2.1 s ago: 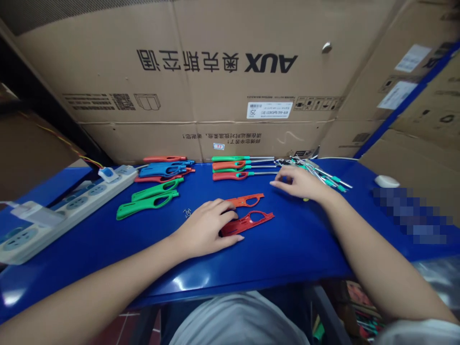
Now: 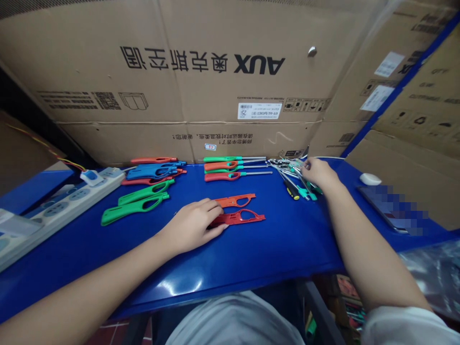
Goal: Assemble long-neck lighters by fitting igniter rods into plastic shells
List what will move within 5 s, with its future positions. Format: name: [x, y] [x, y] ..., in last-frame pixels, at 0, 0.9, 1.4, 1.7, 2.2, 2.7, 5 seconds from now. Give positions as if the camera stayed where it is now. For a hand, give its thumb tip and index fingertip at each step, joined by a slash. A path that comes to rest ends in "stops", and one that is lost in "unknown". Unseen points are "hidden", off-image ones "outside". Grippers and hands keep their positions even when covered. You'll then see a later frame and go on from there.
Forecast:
wired igniter rod with teal tip: hidden [311, 159] [310, 168] [312, 164] [312, 158] [315, 154] [323, 156]
right hand: [301, 170]/[302, 169] [303, 157]/[303, 159] [300, 169]/[301, 169] [301, 161]/[302, 163] [301, 153]/[306, 161] [304, 150]/[304, 152] [313, 155]/[313, 157]

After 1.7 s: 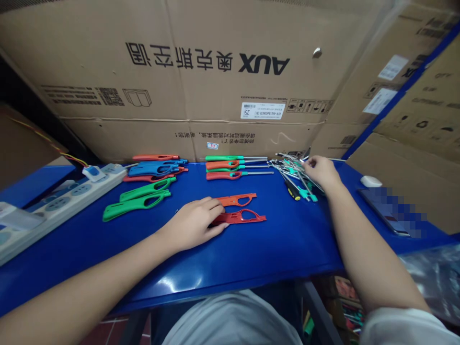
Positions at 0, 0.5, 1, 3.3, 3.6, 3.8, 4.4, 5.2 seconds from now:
wired igniter rod with teal tip: [313, 165] [314, 159] [317, 155] [325, 157] [326, 154] [324, 154] [264, 193] [250, 211]
right hand: [302, 161]/[304, 164] [303, 154]/[308, 162] [306, 151]/[306, 153] [315, 156]/[315, 158] [316, 152]/[316, 156] [312, 150]/[312, 154] [251, 195]/[249, 196] [244, 213]/[237, 212]

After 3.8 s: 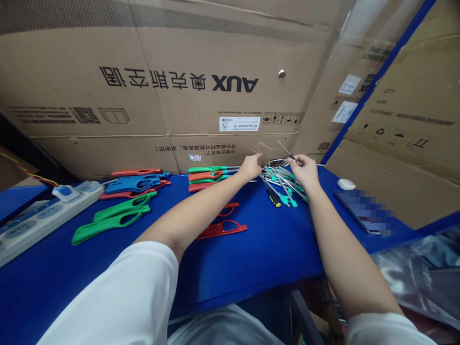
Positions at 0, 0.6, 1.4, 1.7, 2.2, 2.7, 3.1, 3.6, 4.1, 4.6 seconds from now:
wired igniter rod with teal tip: [300, 162] [240, 204] [228, 222] [227, 223] [228, 222] [226, 219] [228, 221] stops
left hand: [269, 162]/[266, 157] [210, 203]/[219, 212] [210, 225]/[214, 229] [210, 228]/[213, 229] [213, 231]/[213, 230] [209, 226]/[211, 225] [209, 227]/[212, 226] [209, 229]/[213, 220] [208, 229]/[212, 225] [214, 230]/[212, 231]
right hand: [289, 159]/[289, 162] [228, 206]/[227, 208] [222, 226]/[216, 224] [222, 225]/[217, 225] [219, 228]/[218, 228] [222, 226]/[217, 219] [219, 227]/[216, 225] [219, 227]/[217, 224] [222, 222]/[220, 221] [222, 223]/[223, 224]

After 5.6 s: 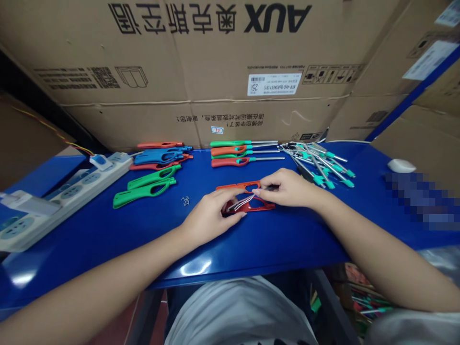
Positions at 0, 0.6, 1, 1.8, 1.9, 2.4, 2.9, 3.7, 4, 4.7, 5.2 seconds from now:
red lighter shell half: [248, 206] [243, 204] [246, 205] [242, 205] [241, 203] stops
wired igniter rod with teal tip: [270, 189] [280, 187] [281, 189] [276, 193] [276, 194] [276, 197] [277, 198] [277, 199] [276, 198] [275, 198] [269, 202]
left hand: [244, 213]/[247, 191] [240, 210]/[243, 199] [237, 212]/[244, 200] [233, 211]/[236, 206] [231, 209]/[234, 205] [229, 210]/[234, 207] [232, 210]/[234, 206] [232, 211]/[234, 208] [233, 210]/[233, 207] [236, 207]/[232, 208] [235, 212]/[242, 203]
right hand: [253, 192]/[274, 198] [265, 195]/[285, 193] [268, 197]/[286, 196] [266, 195]/[271, 199] [267, 196]/[270, 200] [268, 201]/[268, 203] [273, 197]/[274, 204] [275, 197]/[277, 207] [272, 198]/[271, 204] [257, 202]/[270, 199] [255, 211]/[256, 208]

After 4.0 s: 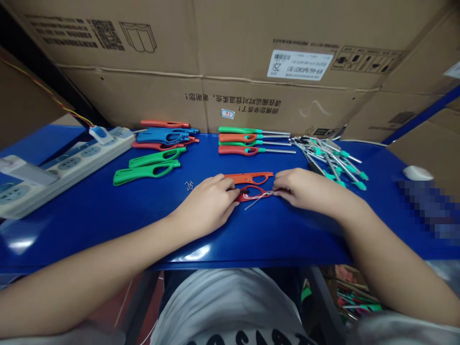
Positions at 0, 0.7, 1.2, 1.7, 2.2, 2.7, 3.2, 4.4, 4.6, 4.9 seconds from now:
left hand: [239, 200]/[238, 197] [242, 198]/[237, 198] [241, 202]/[248, 193] [243, 202]/[252, 202] [244, 203]/[250, 202] [242, 202]/[248, 204] stops
right hand: [280, 191]/[278, 198] [264, 194]/[278, 193] [262, 203]/[263, 200] [262, 195]/[263, 199] [260, 199]/[265, 198] [263, 197]/[260, 198] [263, 198]/[261, 198] [268, 198]/[265, 200] [268, 198]/[266, 199] [266, 198]/[269, 199]

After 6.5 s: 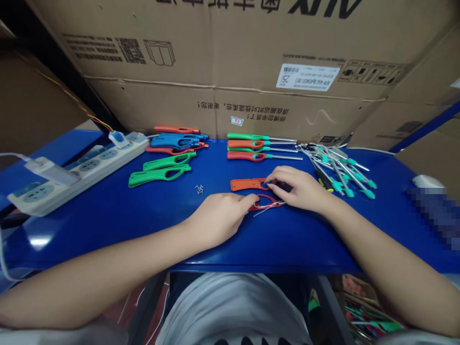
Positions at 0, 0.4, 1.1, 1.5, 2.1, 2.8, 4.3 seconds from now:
right hand: [271, 187]/[266, 186] [297, 160]/[292, 157] [346, 163]/[343, 161] [350, 164]/[349, 158] [342, 156]/[335, 154] [328, 154]/[327, 152] [329, 156]/[327, 155]

